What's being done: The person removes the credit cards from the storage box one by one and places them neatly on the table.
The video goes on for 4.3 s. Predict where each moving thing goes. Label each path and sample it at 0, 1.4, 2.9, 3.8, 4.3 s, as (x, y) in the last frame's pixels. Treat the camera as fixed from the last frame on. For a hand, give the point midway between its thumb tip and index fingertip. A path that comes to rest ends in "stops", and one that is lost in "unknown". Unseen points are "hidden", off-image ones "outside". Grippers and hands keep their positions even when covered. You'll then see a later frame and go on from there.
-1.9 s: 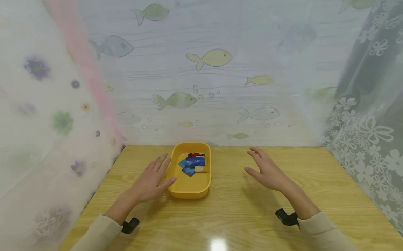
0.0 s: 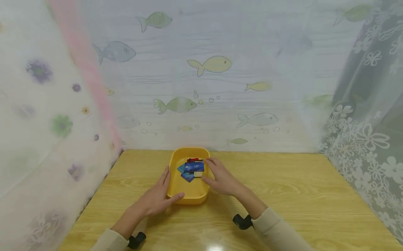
blue VIP card: (194, 167) (189, 167) (185, 170) (184, 165) (184, 165)
right hand: (200, 169) (186, 167) (187, 172) (187, 163) (187, 162)

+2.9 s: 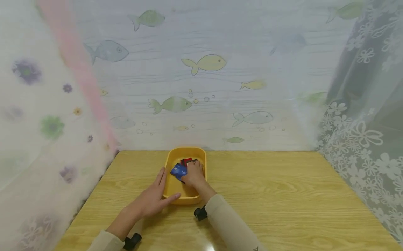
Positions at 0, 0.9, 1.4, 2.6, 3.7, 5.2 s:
blue VIP card: (181, 170) (180, 165) (180, 165) (191, 161) (207, 158) (219, 159)
right hand: (183, 172) (183, 163) (182, 162) (194, 157) (209, 154) (221, 157)

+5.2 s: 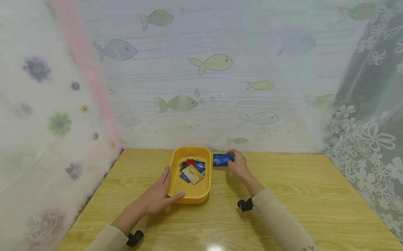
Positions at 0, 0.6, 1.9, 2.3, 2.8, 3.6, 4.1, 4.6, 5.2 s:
right hand: (226, 157) (225, 160) (225, 161) (224, 163) (225, 163) (227, 163) (227, 164) (221, 166) (210, 167)

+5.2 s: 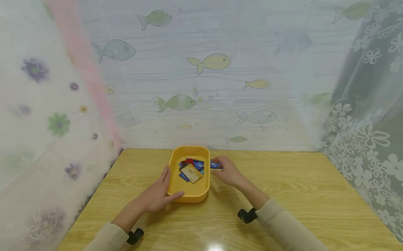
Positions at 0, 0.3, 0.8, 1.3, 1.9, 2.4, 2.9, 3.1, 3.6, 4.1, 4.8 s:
gold VIP card: (191, 173) (191, 173) (191, 173) (191, 173) (186, 172) stops
right hand: (210, 166) (202, 166) (190, 169) (183, 172) (187, 175) (184, 178) (186, 177) (186, 174) (185, 173) (186, 175) (187, 170)

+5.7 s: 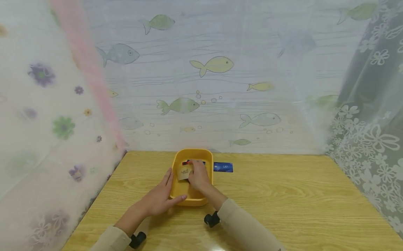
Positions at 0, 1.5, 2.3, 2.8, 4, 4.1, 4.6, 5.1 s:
gold VIP card: (185, 172) (206, 169) (216, 168) (225, 166) (240, 165) (242, 165) stops
right hand: (188, 167) (210, 163) (220, 162) (228, 162) (246, 162) (247, 162) stops

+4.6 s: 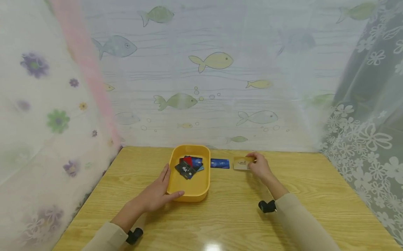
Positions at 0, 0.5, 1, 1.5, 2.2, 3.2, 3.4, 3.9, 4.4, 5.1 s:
right hand: (246, 160) (244, 162) (244, 162) (244, 162) (244, 163) (239, 159) (232, 159) (206, 156) (189, 158) (183, 169)

